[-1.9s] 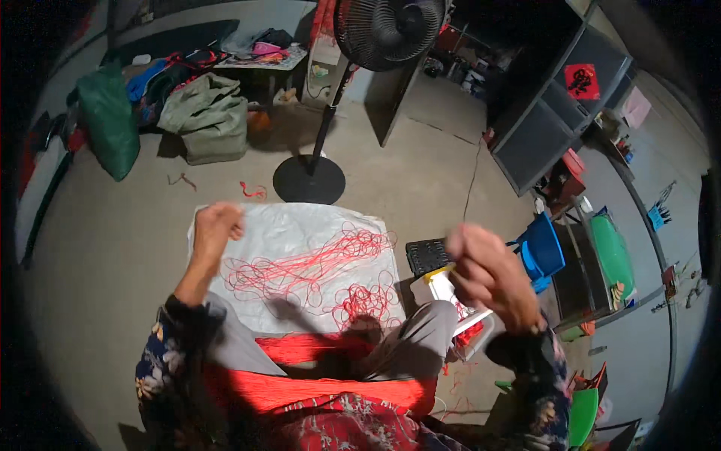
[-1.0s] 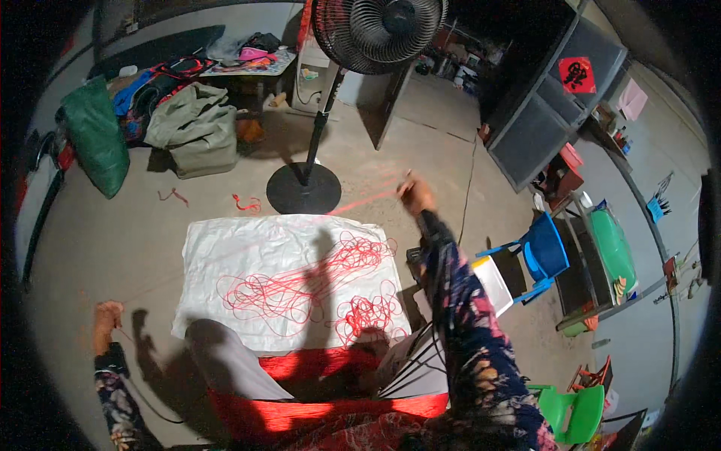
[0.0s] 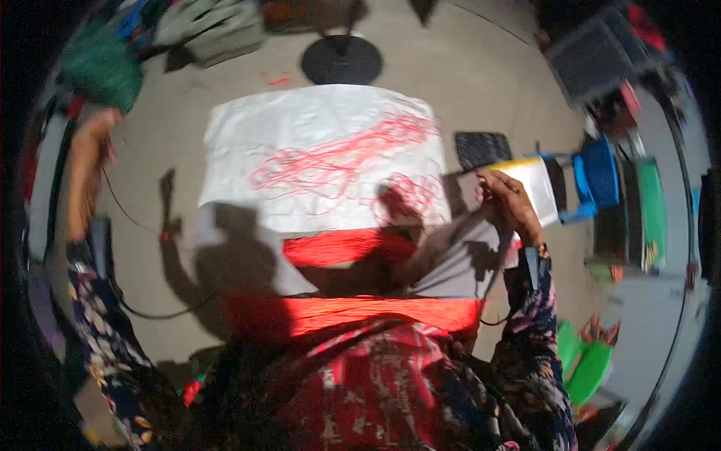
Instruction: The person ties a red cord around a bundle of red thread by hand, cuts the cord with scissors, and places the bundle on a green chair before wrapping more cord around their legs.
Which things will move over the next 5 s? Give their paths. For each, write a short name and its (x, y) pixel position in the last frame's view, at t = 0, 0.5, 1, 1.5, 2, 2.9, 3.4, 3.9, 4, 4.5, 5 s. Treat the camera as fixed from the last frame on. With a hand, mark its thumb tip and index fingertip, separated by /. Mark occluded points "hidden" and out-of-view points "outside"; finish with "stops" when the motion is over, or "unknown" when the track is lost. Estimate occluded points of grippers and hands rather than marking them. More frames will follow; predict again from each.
large scissors with blue and black handles: hidden hidden (442, 238) (437, 238) (456, 233) (525, 217) (409, 254) (407, 245) (409, 245) (416, 248) (442, 227)
single red cord: (122, 206) (269, 166) (236, 156) (254, 159) (266, 152) (295, 136) (336, 128) (376, 174) (378, 175) (389, 181) (350, 172)
left hand: (121, 109)/(124, 111) (231, 145)/(229, 151) (210, 147)/(211, 151) (233, 155)/(226, 166) (228, 156)/(223, 172) (279, 121)/(283, 127) (328, 116)/(328, 126) (376, 177)/(365, 188) (377, 179)/(367, 191) (382, 183)/(367, 199) (340, 167)/(330, 183)
right hand: (499, 181)/(489, 179) (507, 268)/(501, 266) (438, 252)/(434, 256) (423, 251)/(432, 258) (427, 277)/(426, 278) (514, 255)/(511, 245) (467, 310)/(417, 297) (466, 299)/(407, 288) (464, 299)/(410, 289) (455, 304)/(418, 296) (450, 278)/(444, 277)

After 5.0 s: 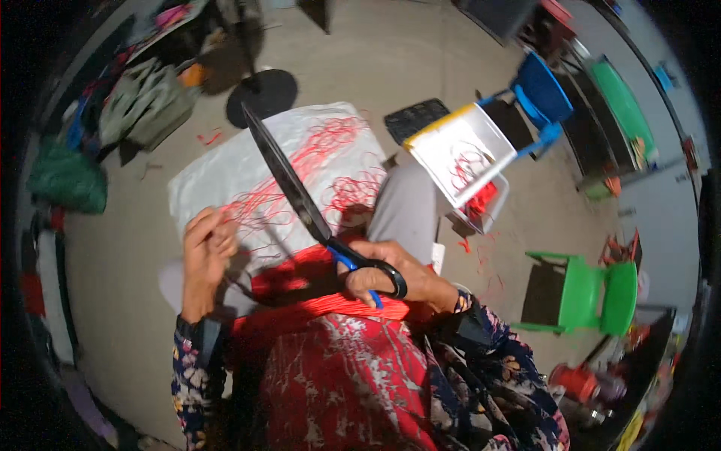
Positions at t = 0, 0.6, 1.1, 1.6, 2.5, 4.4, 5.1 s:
large scissors with blue and black handles: (320, 229) (408, 232) (408, 226) hidden hidden hidden hidden
single red cord: (225, 214) (213, 235) (222, 235) (222, 209) (207, 185) (137, 312) (135, 325)
left hand: (215, 214)/(212, 231) (203, 232)/(203, 249) (216, 235)/(221, 247) (224, 212)/(230, 222) (204, 195)/(227, 191) (89, 351)/(90, 339) (76, 357)/(73, 347)
right hand: (348, 280)/(350, 280) (404, 254)/(412, 259) (400, 238)/(410, 237) (397, 246)/(404, 246) (292, 194)/(288, 184) (509, 100)/(504, 104) (494, 102)/(489, 105)

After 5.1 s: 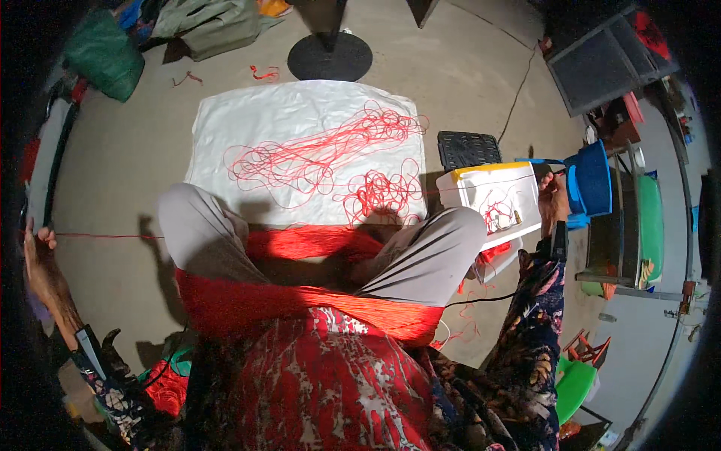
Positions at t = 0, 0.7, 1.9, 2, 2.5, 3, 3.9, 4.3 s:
single red cord: (113, 236) hidden (115, 206) (116, 209) (125, 198) (145, 222) (149, 234) (113, 287)
left hand: (33, 235)/(34, 221) (155, 160)/(188, 152) (60, 259)/(68, 242) (57, 267)/(61, 249) (47, 296)/(47, 280) (50, 309)/(49, 293) (61, 321)/(63, 311) (65, 343)/(66, 334)
right hand: (557, 173)/(552, 174) (218, 264)/(195, 201) (168, 148)/(175, 142) (180, 150)/(188, 148) (239, 127)/(244, 126) (288, 146)/(291, 154) (265, 166)/(265, 171) (245, 202)/(245, 204)

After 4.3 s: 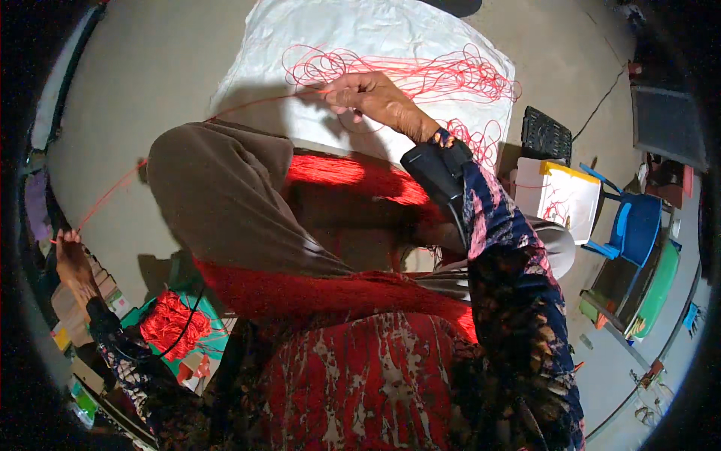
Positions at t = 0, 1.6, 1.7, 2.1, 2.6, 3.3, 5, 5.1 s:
large bundle of red thread: (338, 295) (338, 295) (338, 295) (338, 295) (345, 274) (373, 254) (440, 192) (439, 192)
single red cord: (130, 175) hidden hidden (313, 177) (414, 241) (440, 246) (395, 212) (391, 210)
right hand: (332, 98)/(328, 100) (326, 119)/(316, 108) (276, 177)/(249, 137) (338, 271)/(317, 278) (460, 239)/(421, 236) (479, 248)/(447, 238) (436, 239)/(406, 232) (433, 236)/(404, 230)

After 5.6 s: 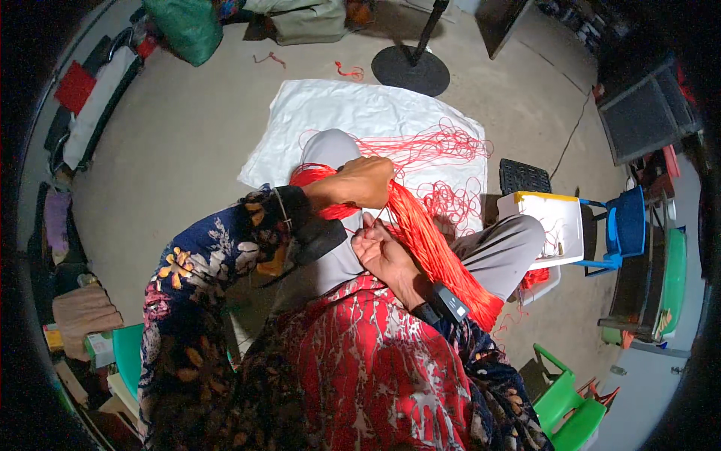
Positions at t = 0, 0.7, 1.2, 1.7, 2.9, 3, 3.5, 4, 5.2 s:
large bundle of red thread: (411, 220) (398, 230) (392, 234) (378, 234) (390, 221) (394, 219) (389, 219) (388, 231) (363, 232)
single red cord: (379, 215) (394, 181) (396, 185) (384, 186) hidden hidden hidden (385, 173) (376, 192)
left hand: (385, 195)/(378, 190) (377, 237)/(383, 209) (362, 244)/(376, 216) (365, 231)/(376, 214) (368, 201)/(368, 197) (371, 200)/(371, 195) (370, 204)/(370, 198) (370, 233)/(371, 203) (348, 222)/(351, 218)
right hand: (373, 225)/(369, 216) (404, 178)/(383, 171) (406, 181)/(385, 174) (406, 181)/(387, 176) (400, 228)/(400, 220) (403, 224)/(395, 226) (372, 217)/(362, 221) (401, 165)/(383, 158) (404, 172)/(388, 168)

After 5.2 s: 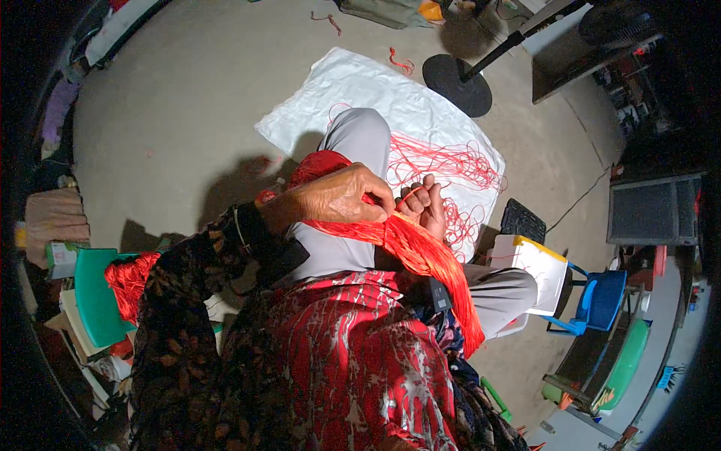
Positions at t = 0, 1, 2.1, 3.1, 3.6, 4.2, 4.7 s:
large bundle of red thread: (397, 236) (392, 230) (412, 245) (397, 240) (397, 240) (374, 222) (375, 226)
single red cord: (410, 195) (405, 196) (417, 189) (398, 216) (402, 203) (394, 213) (395, 216)
left hand: (381, 219)/(384, 215) (385, 209)/(387, 207) (401, 207)/(402, 209) (392, 205)/(395, 206) (389, 202)/(394, 201) (385, 201)/(395, 205) (390, 209)/(398, 211)
right hand: (442, 186)/(431, 177) (439, 185)/(427, 177) (426, 193)/(410, 181) (420, 205)/(416, 192) (422, 206)/(413, 214) (395, 224)/(391, 229) (396, 227)/(394, 236)

